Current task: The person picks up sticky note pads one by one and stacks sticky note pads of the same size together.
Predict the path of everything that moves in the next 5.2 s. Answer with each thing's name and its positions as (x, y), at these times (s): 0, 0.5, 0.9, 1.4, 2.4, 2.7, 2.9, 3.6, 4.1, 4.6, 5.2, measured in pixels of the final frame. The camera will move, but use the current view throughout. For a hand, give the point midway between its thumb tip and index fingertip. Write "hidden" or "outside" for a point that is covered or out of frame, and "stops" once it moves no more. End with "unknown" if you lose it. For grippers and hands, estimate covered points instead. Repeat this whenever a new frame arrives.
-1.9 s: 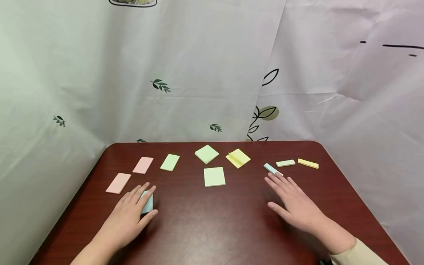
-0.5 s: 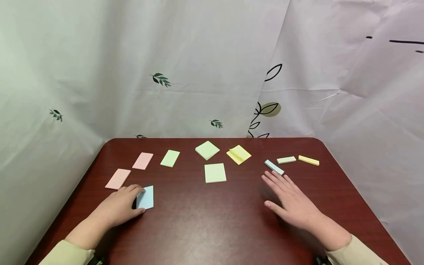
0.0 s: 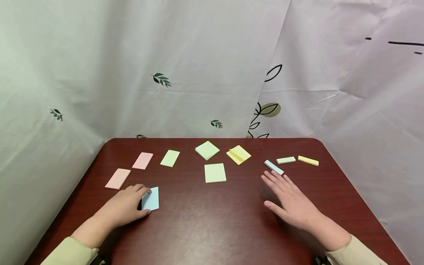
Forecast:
light blue rectangular sticky note pad: (150, 199) (167, 201) (178, 201) stops
left hand: (145, 204) (161, 206) (172, 207) (174, 206) (171, 207) (171, 207) (171, 208) (172, 208) (170, 202) (160, 192) (159, 197)
right hand: (262, 191) (260, 192) (258, 193) (255, 193) (242, 188) stops

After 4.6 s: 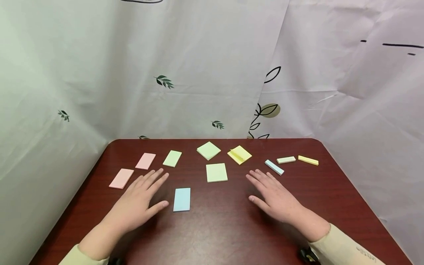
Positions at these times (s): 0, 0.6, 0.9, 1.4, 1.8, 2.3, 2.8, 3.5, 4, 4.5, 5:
left hand: (163, 190) (162, 195) (161, 196) (159, 197) (157, 199) (156, 199) (157, 198) (148, 189) (130, 180) (114, 182) (110, 180)
right hand: (246, 189) (246, 188) (236, 191) (209, 201) (192, 204) (185, 203) stops

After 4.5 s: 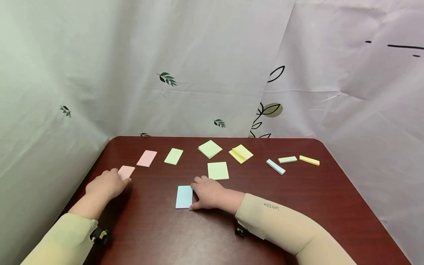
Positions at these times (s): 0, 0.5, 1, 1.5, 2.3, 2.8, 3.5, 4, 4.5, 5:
pink rectangular sticky note pad: (123, 174) (123, 174) (122, 177) (123, 175) (123, 174) (125, 177) (127, 182) (137, 187) (146, 195) (150, 198)

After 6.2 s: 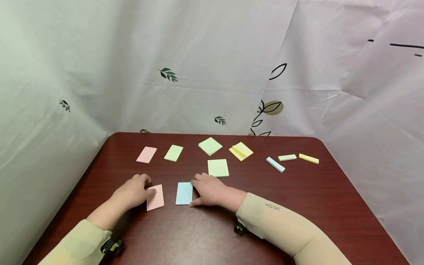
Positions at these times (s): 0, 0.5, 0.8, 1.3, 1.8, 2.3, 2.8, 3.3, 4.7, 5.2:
left hand: (146, 190) (152, 195) (156, 203) (154, 204) (154, 203) (154, 204) (154, 204) (154, 204) (147, 197) (144, 193)

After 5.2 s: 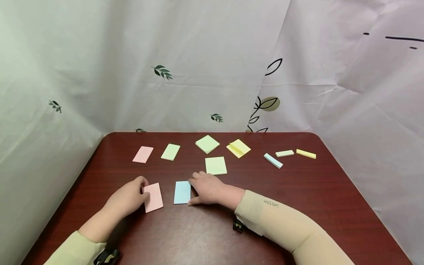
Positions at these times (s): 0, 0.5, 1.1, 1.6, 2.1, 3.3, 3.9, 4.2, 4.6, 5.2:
pink rectangular sticky note pad: (153, 197) (156, 199) (169, 196) (176, 192) (178, 192) (180, 192) stops
left hand: (141, 193) (145, 191) (159, 189) (168, 187) (171, 187) (172, 190) (174, 190) (175, 190) stops

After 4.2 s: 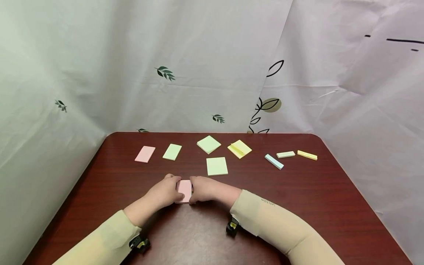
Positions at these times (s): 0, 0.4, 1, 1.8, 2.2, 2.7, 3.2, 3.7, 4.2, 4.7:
left hand: (177, 189) (177, 190) (178, 190) (180, 191) (179, 189) (170, 183) unknown

